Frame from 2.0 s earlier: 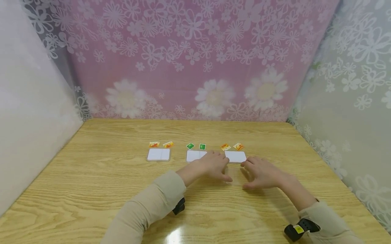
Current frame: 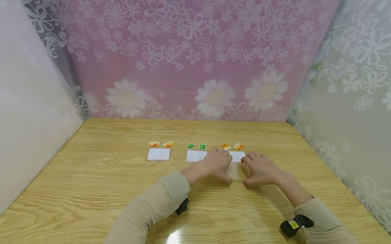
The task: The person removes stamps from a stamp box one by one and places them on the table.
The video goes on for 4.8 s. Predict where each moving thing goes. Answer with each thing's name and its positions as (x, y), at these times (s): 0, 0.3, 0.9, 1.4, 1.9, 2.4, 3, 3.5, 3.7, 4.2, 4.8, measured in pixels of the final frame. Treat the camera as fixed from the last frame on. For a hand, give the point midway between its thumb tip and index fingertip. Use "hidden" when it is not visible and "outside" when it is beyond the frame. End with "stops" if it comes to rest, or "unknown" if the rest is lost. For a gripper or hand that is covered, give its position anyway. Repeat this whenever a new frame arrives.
left hand: (233, 172) (233, 169) (235, 165) (235, 159) (233, 157) stops
right hand: (246, 172) (247, 170) (249, 164) (248, 158) (246, 156) stops

